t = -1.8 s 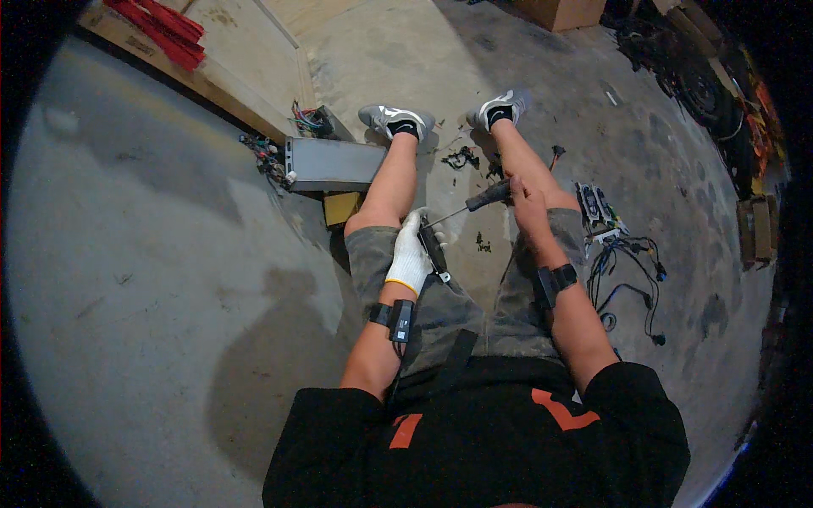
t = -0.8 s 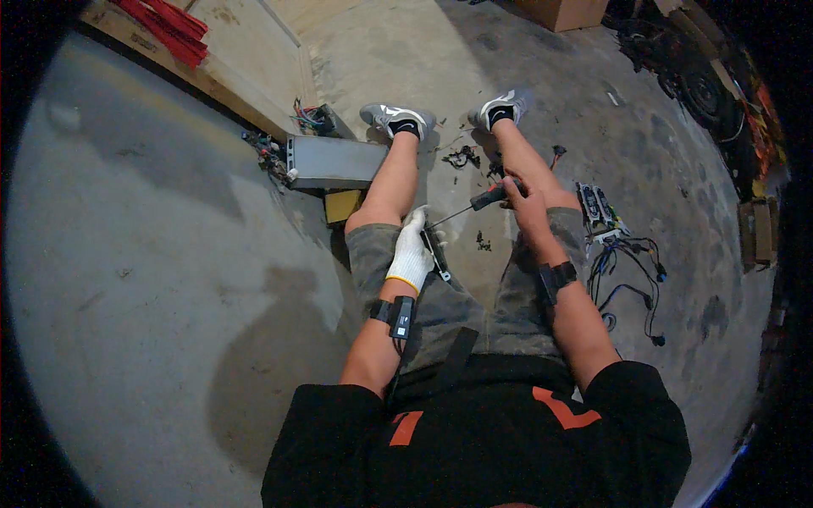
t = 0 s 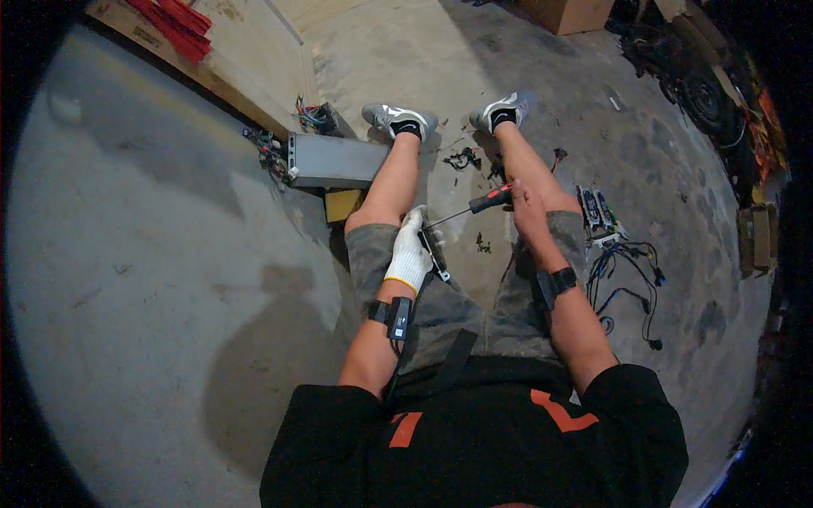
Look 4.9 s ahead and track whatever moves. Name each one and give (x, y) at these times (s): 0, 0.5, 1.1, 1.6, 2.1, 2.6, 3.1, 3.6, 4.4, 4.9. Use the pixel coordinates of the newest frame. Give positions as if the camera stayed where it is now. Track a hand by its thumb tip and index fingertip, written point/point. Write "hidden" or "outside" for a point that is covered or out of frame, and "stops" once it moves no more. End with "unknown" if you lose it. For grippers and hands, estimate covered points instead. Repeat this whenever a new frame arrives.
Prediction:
right hand: (508, 185)/(505, 179) (517, 178)/(507, 175) (506, 192)/(509, 187) (511, 185)/(505, 182) (510, 181)/(504, 173) (503, 196)/(503, 192) (509, 186)/(508, 168) (503, 195)/(506, 197) (505, 190)/(502, 176) (501, 191)/(500, 198)

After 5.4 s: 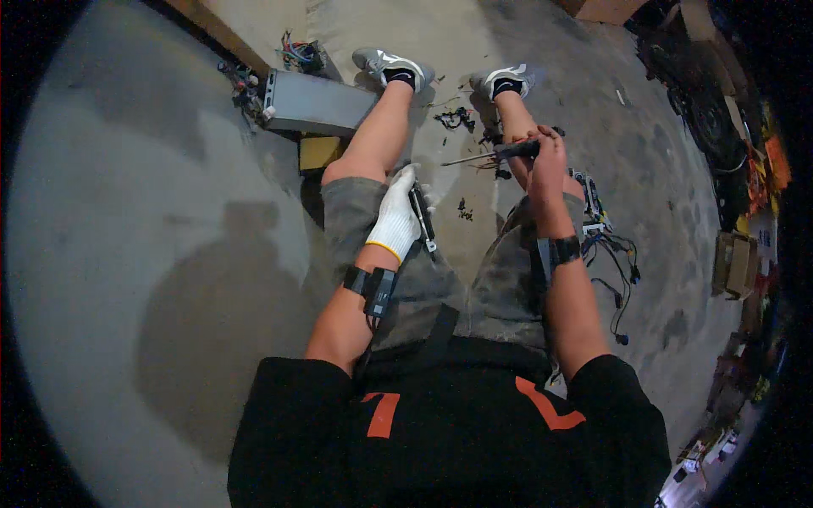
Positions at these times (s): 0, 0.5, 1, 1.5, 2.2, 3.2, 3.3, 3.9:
black and red screwdriver: (509, 151) (496, 173) (484, 192) (474, 209) hidden hidden hidden hidden
black oblong part with metal bracket: (422, 215) (422, 207) (421, 204) (422, 201) (414, 191) (410, 186) (410, 186) (418, 196)
left hand: (407, 167)/(416, 168) (402, 165)/(415, 165) (400, 164)/(414, 163) (393, 164)/(407, 158) (390, 162)/(406, 158) (391, 164)/(404, 162) (391, 165)/(404, 163) (407, 162)/(418, 163)
right hand: (543, 129)/(537, 126) (470, 183)/(479, 186) (461, 203)/(472, 205) (445, 160)/(449, 160) (420, 214)/(420, 206) (415, 222)/(415, 213) (415, 222)/(414, 213) (423, 219)/(416, 206)

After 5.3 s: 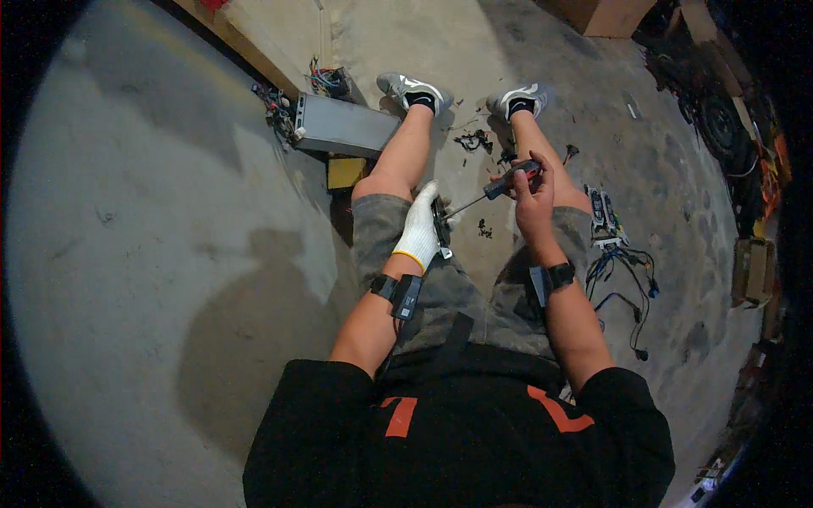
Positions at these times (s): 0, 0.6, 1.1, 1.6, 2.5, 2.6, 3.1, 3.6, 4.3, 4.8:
right hand: (519, 172)/(528, 153) (521, 170)/(527, 148) (522, 172)/(523, 148) (523, 169)/(523, 151) (527, 169)/(522, 154) (526, 168)/(520, 153) (514, 176)/(516, 157) stops

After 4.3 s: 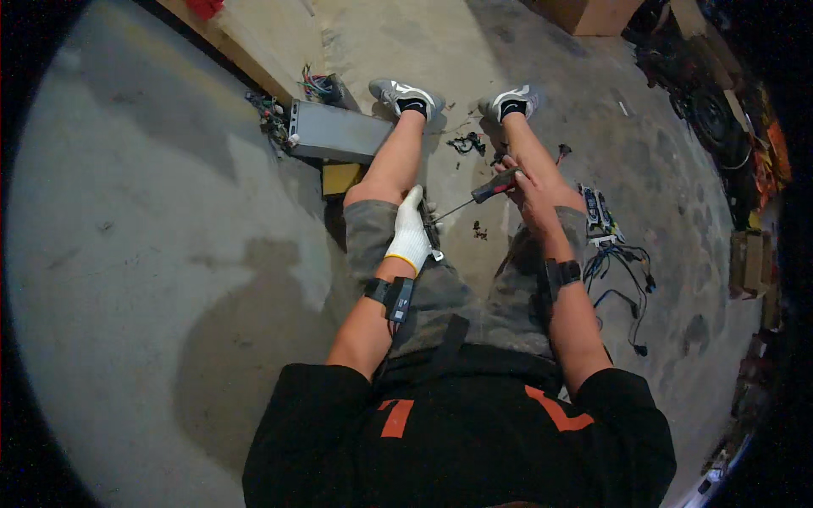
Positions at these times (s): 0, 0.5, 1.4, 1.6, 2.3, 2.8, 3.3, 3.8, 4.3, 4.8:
black and red screwdriver: (488, 189) (489, 190) (489, 193) (488, 193) (496, 190) (491, 191) (486, 205) (491, 197) (496, 198) (490, 205)
right hand: (517, 171)/(510, 163) (512, 172)/(508, 163) (513, 174)/(511, 163) (511, 175)/(506, 166) (525, 170)/(517, 166) (518, 175)/(514, 166) (508, 183)/(509, 190) (514, 182)/(510, 169) (518, 178)/(512, 172) (506, 187)/(507, 196)

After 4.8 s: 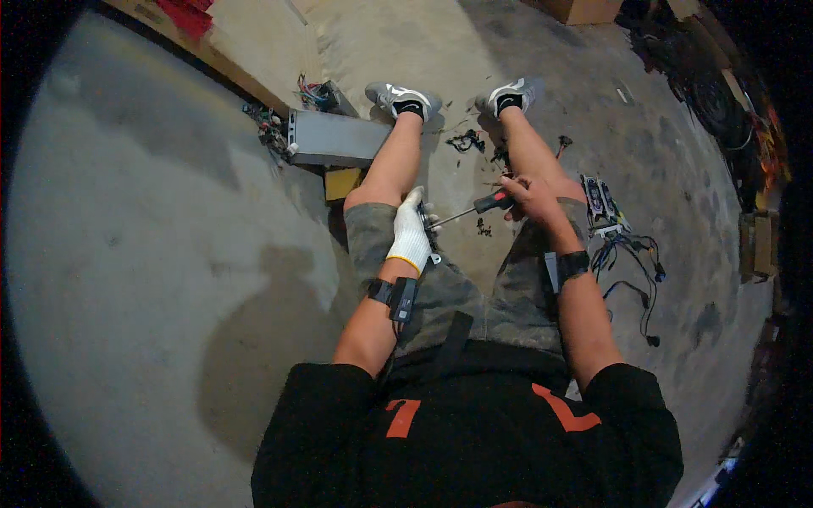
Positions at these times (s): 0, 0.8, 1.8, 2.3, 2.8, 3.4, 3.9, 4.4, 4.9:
black and red screwdriver: (488, 202) (489, 205) hidden hidden hidden hidden (484, 231) hidden hidden
black oblong part with metal bracket: (428, 231) (427, 231) (430, 220) (424, 213) (424, 214) (425, 215) (428, 205) (426, 211) (425, 211)
left hand: (417, 191)/(424, 191) (415, 190)/(423, 195) (412, 182)/(420, 185) (400, 182)/(412, 177) (400, 183)/(412, 179) (400, 186)/(413, 180) (409, 181)/(424, 178) (408, 181)/(423, 181) (409, 181)/(423, 186)
right hand: (502, 183)/(505, 191) (502, 188)/(508, 201) (475, 206)/(481, 204) (488, 238)/(487, 237) (490, 236)/(490, 234) (495, 240)/(493, 237) (459, 196)/(463, 194) (435, 224)/(436, 216) (430, 229)/(431, 223)

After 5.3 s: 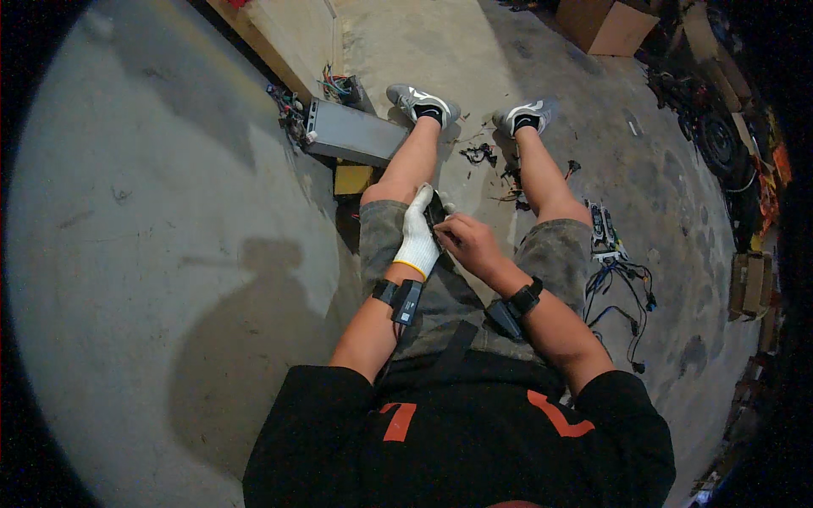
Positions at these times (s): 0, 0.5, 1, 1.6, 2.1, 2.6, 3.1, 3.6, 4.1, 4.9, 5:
black oblong part with metal bracket: (436, 216) (433, 215) (432, 215) (433, 214) (427, 206) (426, 199) (433, 190) (431, 200) (443, 208) stops
left hand: (423, 187)/(436, 192) (422, 188)/(435, 193) (421, 188)/(432, 194) (423, 189)/(434, 191) (414, 183)/(433, 183) (403, 180)/(423, 169) (417, 173)/(437, 169) (421, 184)/(431, 179) (436, 187)/(445, 186) (429, 190)/(436, 191) (427, 190)/(434, 191)
right hand: (440, 237)/(440, 230) (438, 240)/(439, 232) (440, 243)/(435, 232) (491, 193)/(491, 192) (490, 193)/(494, 198) (453, 225)/(461, 226) (450, 219)/(454, 222) (464, 191)/(464, 187) (453, 226)/(452, 219) stops

